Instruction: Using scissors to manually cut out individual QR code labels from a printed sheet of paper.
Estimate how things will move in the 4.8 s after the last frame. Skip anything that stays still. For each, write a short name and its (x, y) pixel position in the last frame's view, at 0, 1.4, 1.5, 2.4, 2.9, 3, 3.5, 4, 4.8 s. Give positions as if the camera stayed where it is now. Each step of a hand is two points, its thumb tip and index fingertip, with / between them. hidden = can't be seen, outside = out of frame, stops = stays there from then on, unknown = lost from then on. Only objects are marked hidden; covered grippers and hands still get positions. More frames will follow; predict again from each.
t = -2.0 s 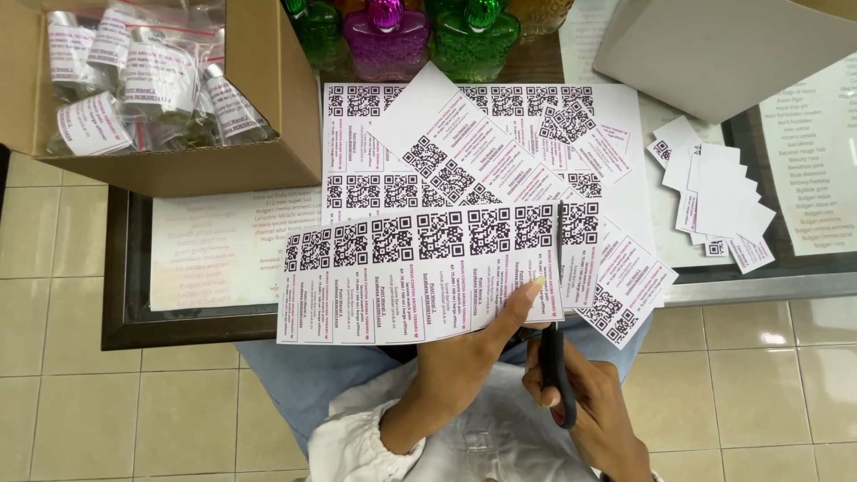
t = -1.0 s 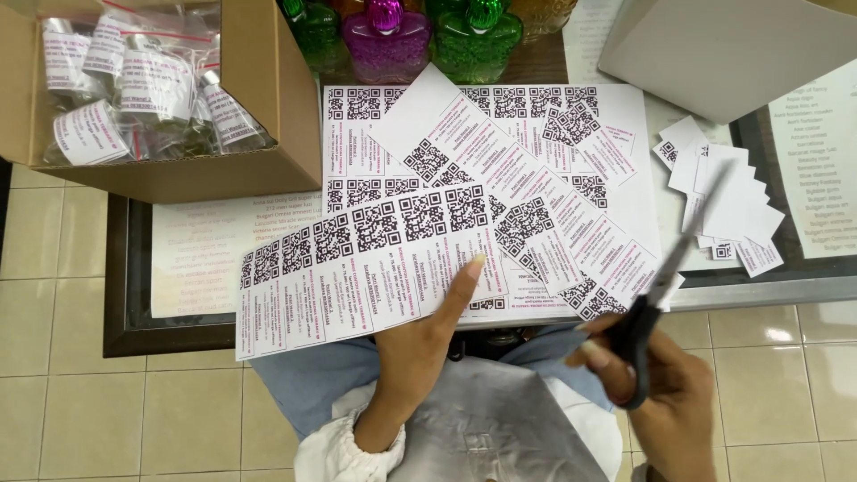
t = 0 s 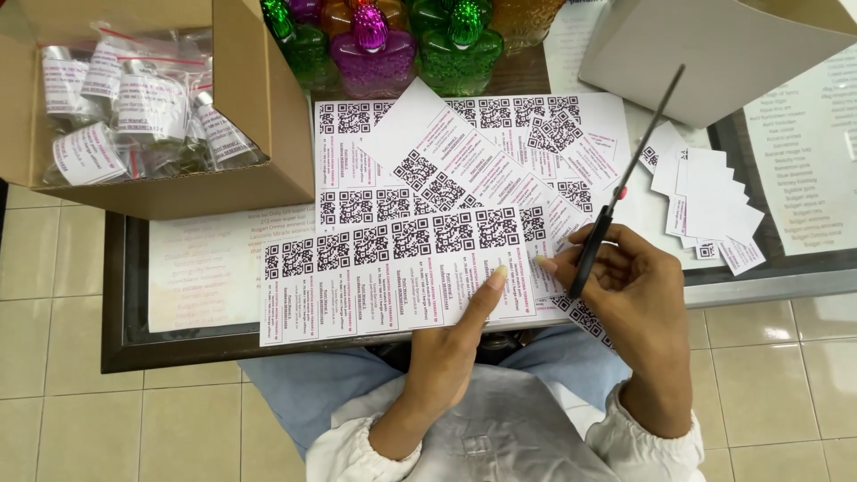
black-handled scissors: (611, 208) (646, 242) (658, 240) (554, 351) (534, 359) (533, 358) (538, 351) (539, 349) (538, 343)
strip of QR code labels: (398, 274) (447, 287) (450, 285) (368, 249) (401, 272) (407, 278) (404, 293) stops
single QR code label: (541, 254) (566, 159) stops
left hand: (505, 288)/(482, 238) (546, 330)/(538, 287) (531, 322)/(519, 265) (469, 293)/(457, 260) (512, 310)/(480, 271) (517, 314)/(483, 272) (523, 322)/(504, 287) (526, 325)/(506, 289) (524, 319)/(510, 299)
right hand: (545, 267)/(568, 246) (555, 300)/(579, 288) (563, 299)/(589, 292) (534, 416)/(506, 389) (541, 461)/(492, 382) (538, 459)/(491, 382) (542, 454)/(497, 365) (537, 450)/(498, 385) (535, 442)/(505, 391)

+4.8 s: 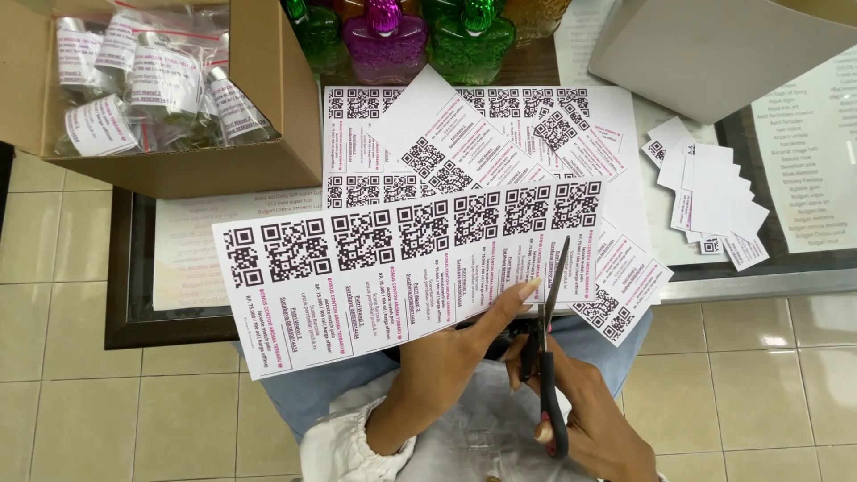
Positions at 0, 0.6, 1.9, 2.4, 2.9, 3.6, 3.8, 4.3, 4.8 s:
left hand: (534, 302)/(520, 283) (534, 303)/(520, 285) (530, 297)/(516, 273) (526, 297)/(523, 277) (528, 293)/(522, 279) (525, 292)/(511, 264) (527, 292)/(511, 257) (528, 292)/(507, 254) (527, 289)/(499, 254)
right hand: (541, 425)/(510, 379) (544, 426)/(509, 376) (531, 408)/(512, 376) (531, 403)/(512, 379) (529, 404)/(512, 373) (513, 392)/(521, 379) (514, 391)/(523, 381) (520, 394)/(523, 380) (524, 394)/(522, 381)

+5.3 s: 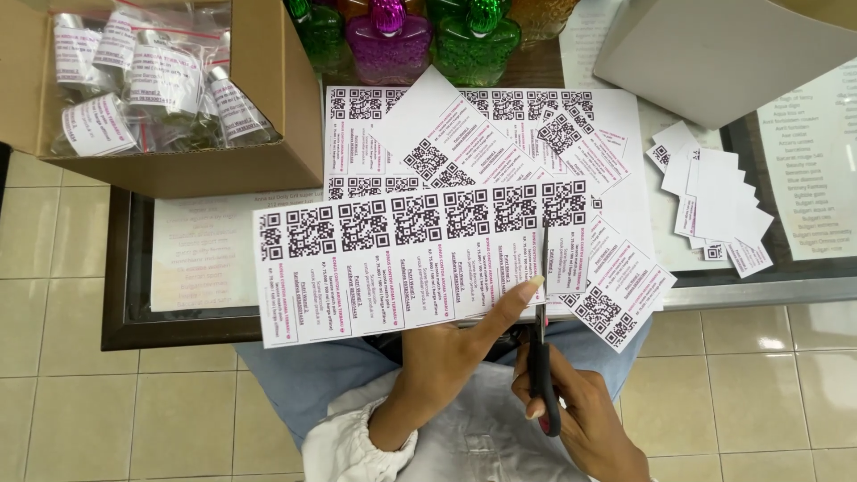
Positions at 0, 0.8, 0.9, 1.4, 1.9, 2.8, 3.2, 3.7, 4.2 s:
black-handled scissors: (541, 323) (534, 322) (534, 322) (539, 322) (538, 321) (545, 321) (543, 320) (545, 316) (585, 306)
strip of QR code labels: (423, 261) (416, 264) (415, 265) (418, 272) (419, 272) (418, 279) (411, 281) (410, 280) (368, 285)
left hand: (531, 304)/(497, 272) (524, 284)/(488, 236) (525, 283)/(489, 236) (529, 290)/(511, 269) (530, 300)/(501, 258) (538, 297)/(513, 281) (538, 301)/(523, 292) (536, 300)/(516, 295) (504, 288)/(487, 248)
right hand: (530, 403)/(525, 387) (524, 398)/(519, 382) (525, 399)/(520, 381) (532, 394)/(517, 377) (533, 395)/(519, 377) (539, 382)/(522, 367) (532, 373)/(521, 366) (536, 372)/(518, 360) (571, 362)/(556, 350)

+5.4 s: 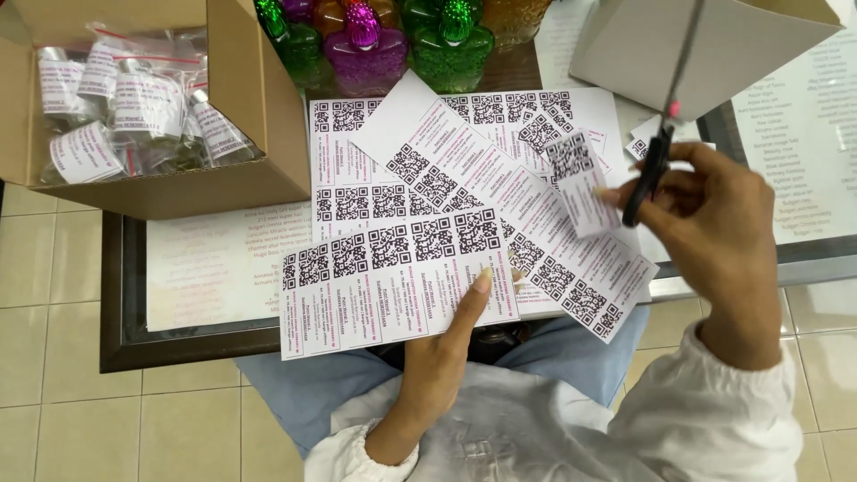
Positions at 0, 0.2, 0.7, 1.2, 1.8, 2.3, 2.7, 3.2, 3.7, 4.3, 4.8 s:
black-handled scissors: (668, 123) (615, 80) (628, 223) (643, 231) (599, 333) (534, 349) (518, 332) (523, 329) stops
strip of QR code labels: (399, 283) (390, 284) (401, 277) (432, 271) (378, 253) (397, 253) (418, 267) stops
single QR code label: (583, 185) (566, 150) (558, 148) stops
left hand: (493, 292)/(478, 252) (490, 289)/(477, 247) (507, 289)/(499, 247) (503, 295)/(503, 292) (469, 292)/(468, 256) (473, 292)/(481, 270) (505, 301)/(480, 254) (506, 305)/(480, 256) (505, 306)/(481, 260) (510, 315)/(483, 264) (505, 303)/(476, 261)
right hand: (608, 209)/(637, 170) (623, 159)/(628, 121) (570, 296)/(573, 261) (569, 288)/(581, 259) (586, 403)/(539, 366) (539, 437)/(488, 379) (517, 418)/(480, 339) (520, 417)/(487, 341) (521, 418)/(489, 336) (524, 420)/(491, 336) (524, 415)/(497, 369)

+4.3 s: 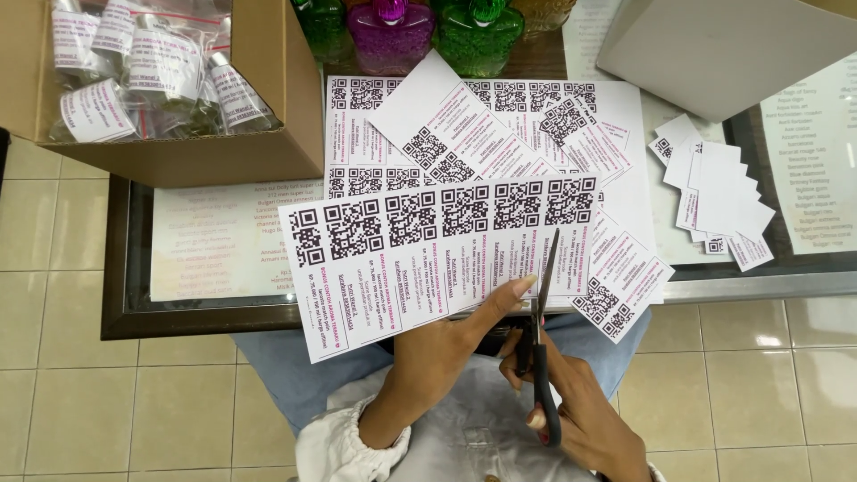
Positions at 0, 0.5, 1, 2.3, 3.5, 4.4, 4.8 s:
left hand: (527, 310)/(501, 256) (525, 297)/(495, 253) (524, 291)/(502, 245) (522, 302)/(510, 250) (513, 272)/(508, 282) (516, 276)/(512, 282) (518, 280)/(513, 280)
right hand: (535, 416)/(501, 330) (535, 411)/(505, 364) (531, 401)/(508, 367) (529, 390)/(510, 359) (525, 391)/(513, 360) (520, 380)/(513, 354) (522, 378)/(512, 357)

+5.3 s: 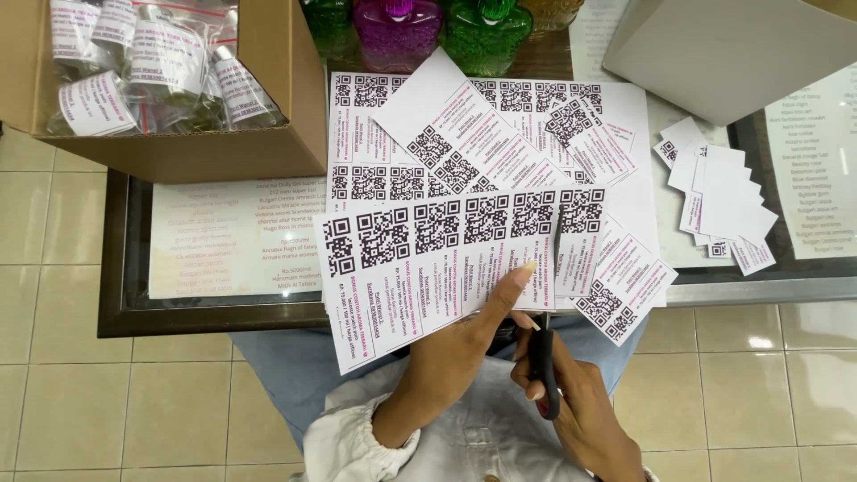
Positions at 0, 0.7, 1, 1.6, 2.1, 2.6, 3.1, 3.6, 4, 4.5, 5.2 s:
black-handled scissors: (545, 316) (552, 313) (552, 309) (538, 304) (696, 226) (659, 220) (699, 96) (668, 76) (665, 226) (682, 243) (600, 308)
strip of QR code labels: (439, 274) (449, 279) (447, 276) (429, 264) (436, 266) (437, 268) (430, 272) (419, 268) (444, 267) (486, 259) (418, 231)
single QR code label: (578, 242) (582, 251) (581, 248) (558, 263) (558, 263) (561, 267) (624, 168) (607, 144) stops
left hand: (531, 286)/(523, 310) (541, 294)/(531, 316) (538, 296)/(530, 311) (519, 279)/(517, 289) (513, 296)/(496, 245) (512, 299)/(499, 254) (518, 292)/(509, 245) (514, 282)/(500, 240) (537, 287)/(526, 244) (537, 294)/(523, 270) (483, 282)/(472, 249)
right hand: (526, 373)/(520, 352) (540, 379)/(520, 337) (537, 374)/(520, 334) (527, 362)/(513, 336) (626, 261)/(624, 276) (571, 277)/(600, 259) (640, 179)/(670, 145) (638, 155)/(663, 118) (592, 289)/(604, 259) (583, 289)/(612, 272) (570, 365)/(548, 344)

